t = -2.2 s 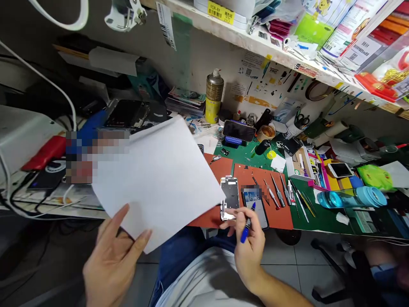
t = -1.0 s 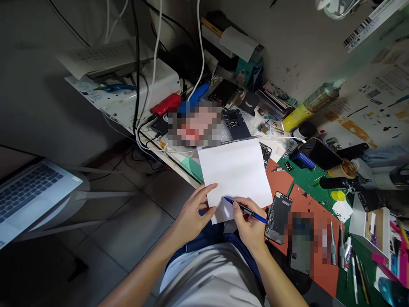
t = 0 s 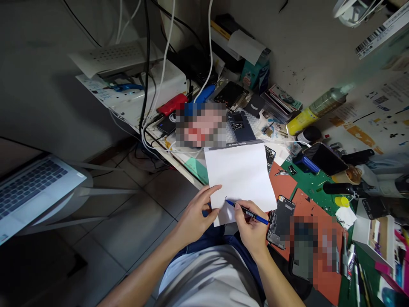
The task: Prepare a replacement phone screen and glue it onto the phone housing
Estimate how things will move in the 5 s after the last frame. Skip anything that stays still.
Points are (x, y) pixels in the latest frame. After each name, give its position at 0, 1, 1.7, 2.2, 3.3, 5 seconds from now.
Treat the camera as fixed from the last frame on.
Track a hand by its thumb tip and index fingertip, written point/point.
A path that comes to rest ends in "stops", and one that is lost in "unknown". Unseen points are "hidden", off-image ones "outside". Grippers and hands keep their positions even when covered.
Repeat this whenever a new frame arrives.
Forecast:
white paper sheet: (240, 182) (239, 182) (239, 181) (239, 181) (238, 183) (229, 178)
blue pen: (248, 212) (250, 210) (250, 211) (251, 211) (257, 212) (254, 206)
right hand: (238, 206)/(233, 207) (241, 204)/(236, 204) (240, 204)/(235, 206) (241, 204)/(237, 208) (247, 203)/(243, 206) (249, 201)/(245, 202)

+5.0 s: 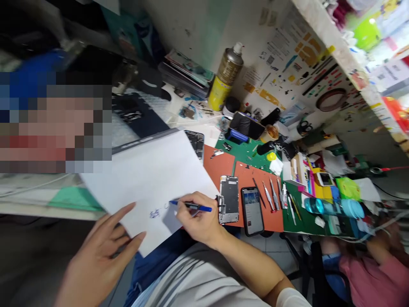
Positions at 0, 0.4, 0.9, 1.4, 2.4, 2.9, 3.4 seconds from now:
white paper sheet: (155, 188) (164, 189) (165, 189) (165, 191) (162, 199) (169, 263) (177, 274)
blue pen: (191, 206) (197, 208) (200, 205) (201, 204) (260, 227) (266, 216) (287, 218)
left hand: (147, 231)/(140, 206) (141, 230)/(139, 205) (140, 230)/(142, 203) (140, 229)/(140, 204) (129, 245)/(129, 211) outside/(105, 261) unknown
right hand: (182, 205)/(179, 207) (184, 206)/(182, 212) (187, 202)/(185, 206) (189, 200)/(187, 204) (249, 214)/(242, 206) (259, 207)/(247, 205) (259, 230)/(269, 207)

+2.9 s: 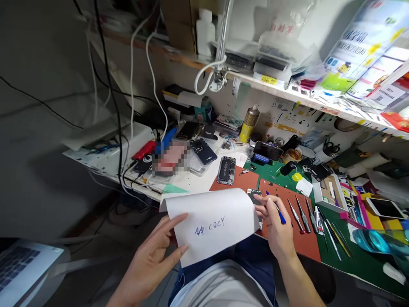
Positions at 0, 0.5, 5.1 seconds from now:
white paper sheet: (211, 223) (216, 214) (219, 25)
blue pen: (277, 209) (286, 202) hidden
left hand: (185, 242)/(182, 218) (155, 241)/(147, 207) (236, 191)/(233, 188)
right hand: (269, 199)/(262, 201) (263, 205)/(274, 196) unknown

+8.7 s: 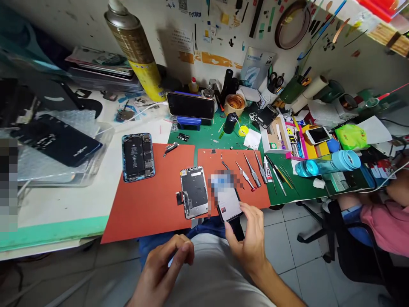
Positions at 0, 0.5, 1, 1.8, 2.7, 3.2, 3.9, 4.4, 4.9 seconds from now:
black smartphone with lit display: (227, 197) (225, 193) (225, 193) (225, 193) (225, 197) (227, 197) (290, 139) (287, 144) (287, 144)
left hand: (188, 243)/(189, 264) (194, 247)/(192, 265) (194, 244)/(189, 263) (195, 244)/(186, 264) (197, 243)/(202, 247) (197, 244)/(202, 244) (143, 234)/(139, 237) (167, 249)/(171, 237) (170, 229)/(167, 207)
right hand: (228, 223)/(239, 207) (237, 230)/(232, 219) (242, 233)/(234, 229) (218, 203)/(213, 195) (221, 215)/(232, 204) (225, 214)/(232, 209) (280, 147)/(295, 149) (237, 185)/(235, 186) (202, 202)/(210, 193)

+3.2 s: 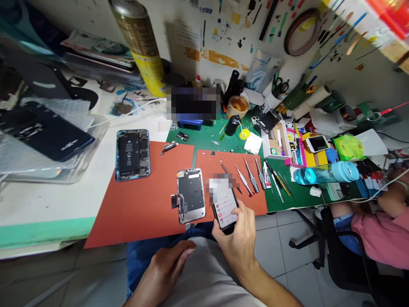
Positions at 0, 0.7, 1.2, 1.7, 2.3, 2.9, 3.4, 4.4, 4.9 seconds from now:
black smartphone with lit display: (224, 202) (290, 146) (286, 150) stops
replacement phone screen: (191, 195) (191, 195) (191, 195) (191, 195) (179, 203) (166, 215) (163, 249) (155, 248) (158, 236)
clear protective film: hidden hidden hidden hidden hidden (163, 220) (160, 256) (152, 255) (167, 250)
left hand: (190, 252)/(195, 252) (130, 237)/(126, 240) (156, 257)/(162, 242) (163, 237)/(160, 211) (154, 204)/(144, 183) (152, 213)/(156, 183) (143, 228)/(170, 210) (144, 237)/(174, 222) (163, 239)/(167, 206)
right hand: (221, 220)/(229, 215) (280, 153)/(294, 157) (236, 191)/(233, 191) (198, 208)/(206, 198) (186, 221)/(185, 215) (177, 237)/(169, 228) (169, 205)/(162, 208) (178, 214)/(164, 227) (185, 218)/(185, 214)

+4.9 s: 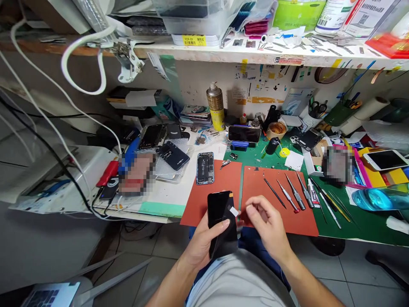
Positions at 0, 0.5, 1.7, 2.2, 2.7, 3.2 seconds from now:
replacement phone screen: (221, 223) (221, 228) (210, 224) (209, 223) hidden hidden
clear protective film: (232, 227) (244, 228) (248, 219) (255, 210) (279, 213) (371, 140)
left hand: (228, 220)/(227, 202) (225, 214)/(222, 197) (219, 239)/(238, 238) (217, 237)/(236, 239) unknown
right hand: (243, 207)/(241, 206) (243, 212)/(249, 215) (239, 229)/(244, 224) (250, 220)/(254, 215) (277, 209)/(278, 218) (379, 126)/(372, 128)

